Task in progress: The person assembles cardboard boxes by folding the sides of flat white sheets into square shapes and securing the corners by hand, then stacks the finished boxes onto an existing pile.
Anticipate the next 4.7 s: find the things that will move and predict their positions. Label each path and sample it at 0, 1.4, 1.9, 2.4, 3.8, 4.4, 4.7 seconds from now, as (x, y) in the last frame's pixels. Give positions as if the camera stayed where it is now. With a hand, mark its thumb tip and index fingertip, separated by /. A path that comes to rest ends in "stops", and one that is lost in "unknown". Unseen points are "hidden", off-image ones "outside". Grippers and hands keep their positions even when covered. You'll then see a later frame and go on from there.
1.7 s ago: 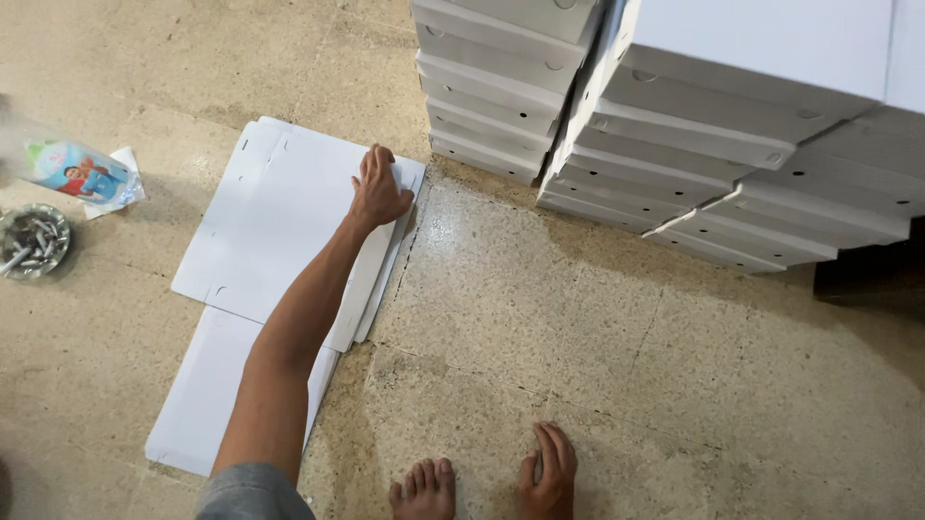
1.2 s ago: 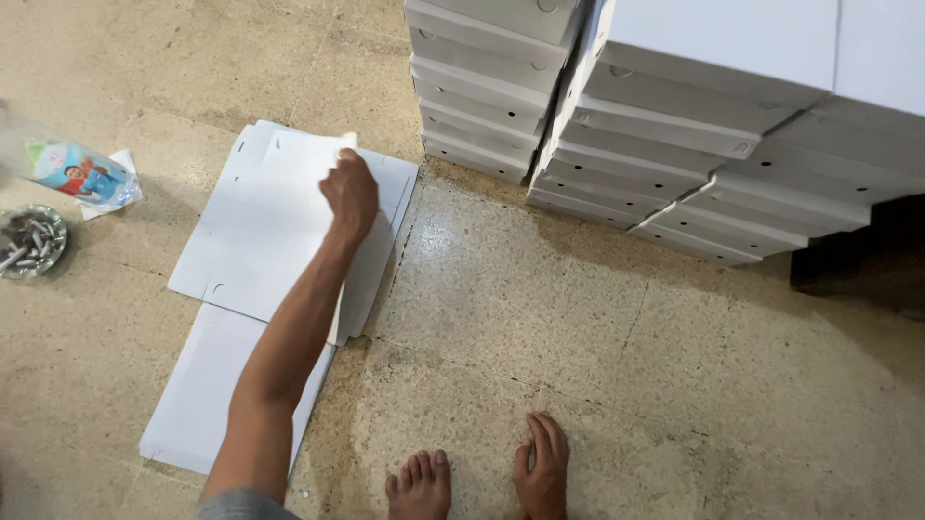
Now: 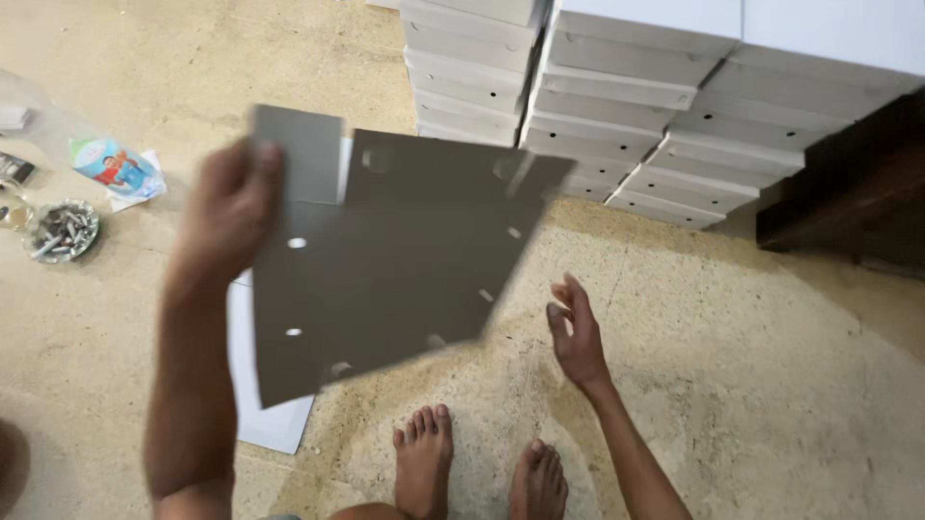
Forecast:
white and grey cardboard box blank: (393, 253) (509, 337) (504, 335) (504, 336) (486, 322) (484, 294) (477, 293)
left hand: (277, 144)/(257, 195) (438, 301)/(441, 274) (437, 304)/(440, 279) (438, 303)/(440, 280) (498, 244)/(511, 241) (550, 364)/(537, 350) (532, 358)/(526, 361)
right hand: (553, 307)/(565, 274) (587, 340)/(589, 333) (589, 288)/(592, 290) (601, 295)/(597, 293) (573, 340)/(570, 339) (551, 342)/(542, 362) (555, 351)/(572, 346)

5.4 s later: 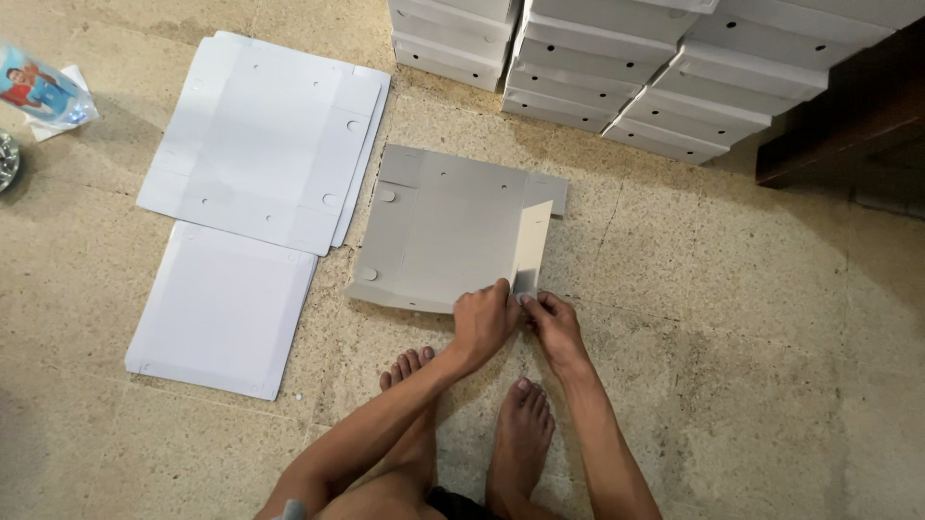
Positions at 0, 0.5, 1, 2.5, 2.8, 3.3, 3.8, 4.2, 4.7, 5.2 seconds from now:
white and grey cardboard box blank: (454, 235) (448, 239) (446, 240) (450, 282) (450, 281) (444, 288) stops
left hand: (511, 301)/(505, 305) (502, 293)/(502, 299) (509, 297)/(508, 295) (537, 209)/(543, 211) (513, 199)/(523, 207) (520, 241)/(520, 226) (516, 271)/(519, 254) (520, 257)/(521, 255) (516, 265)/(515, 262) (519, 267)/(520, 261)
right hand: (523, 297)/(521, 302) (513, 300)/(515, 306) (510, 296)/(505, 302) (536, 252)/(535, 255) (539, 256)/(536, 268) (532, 259)/(527, 271) stops

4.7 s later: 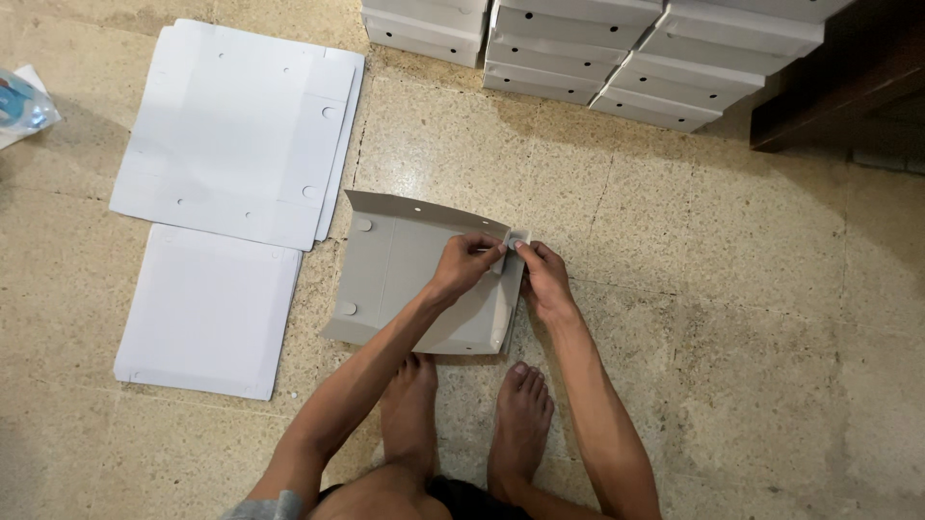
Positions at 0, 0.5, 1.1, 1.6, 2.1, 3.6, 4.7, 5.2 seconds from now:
white and grey cardboard box blank: (426, 282) (428, 281) (427, 280) (426, 279) (423, 279) (491, 237) (470, 217) (463, 218)
left hand: (504, 250)/(503, 246) (508, 251)/(508, 244) (513, 253)/(516, 246) (508, 249)/(517, 241) (500, 249)/(504, 259) (482, 315)/(506, 319) (516, 280)/(504, 283) (514, 278)/(498, 289)
right hand: (511, 239)/(517, 256) (513, 244)/(520, 258) (501, 252)/(509, 263) (508, 254)/(514, 270) (521, 256)/(520, 276) (552, 241)/(586, 230) (524, 275)/(514, 284) (543, 176)/(549, 155)

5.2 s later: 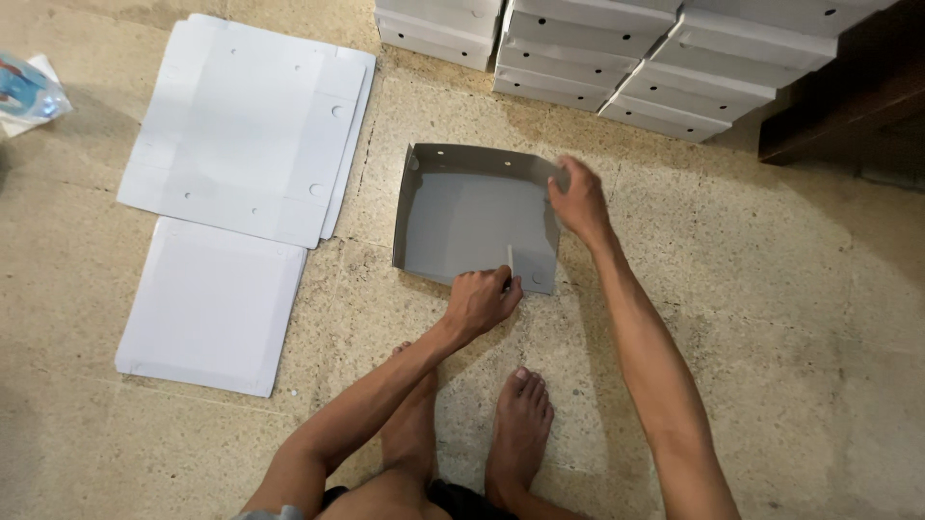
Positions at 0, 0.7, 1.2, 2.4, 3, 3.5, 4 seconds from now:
white and grey cardboard box blank: (470, 220) (461, 221) (464, 222) (453, 229) (452, 232) (443, 237) (440, 238)
left hand: (519, 281)/(502, 291) (515, 282)/(502, 294) (515, 285)/(500, 296) (501, 281)/(502, 283) (498, 282)/(499, 287) (500, 286)/(496, 289) (492, 290)/(496, 285)
right hand: (550, 180)/(558, 160) (510, 173)/(520, 170) (519, 174)/(528, 160) (517, 283)/(514, 291) (507, 289)/(508, 297) (506, 284)/(499, 298) (500, 290)/(497, 294)

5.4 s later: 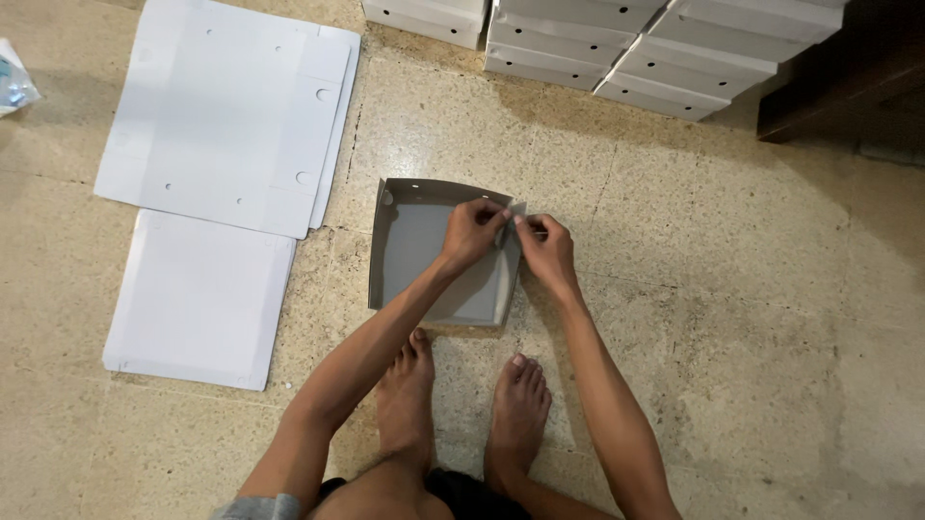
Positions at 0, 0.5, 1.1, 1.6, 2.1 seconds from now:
left hand: (511, 214)/(506, 212) (505, 214)/(504, 218) (507, 227)/(505, 232) (512, 235)/(511, 239) (506, 238)/(512, 234)
right hand: (517, 216)/(520, 224) (515, 222)/(517, 235) (503, 226)/(510, 241) (513, 232)/(511, 247) (516, 233)/(511, 257)

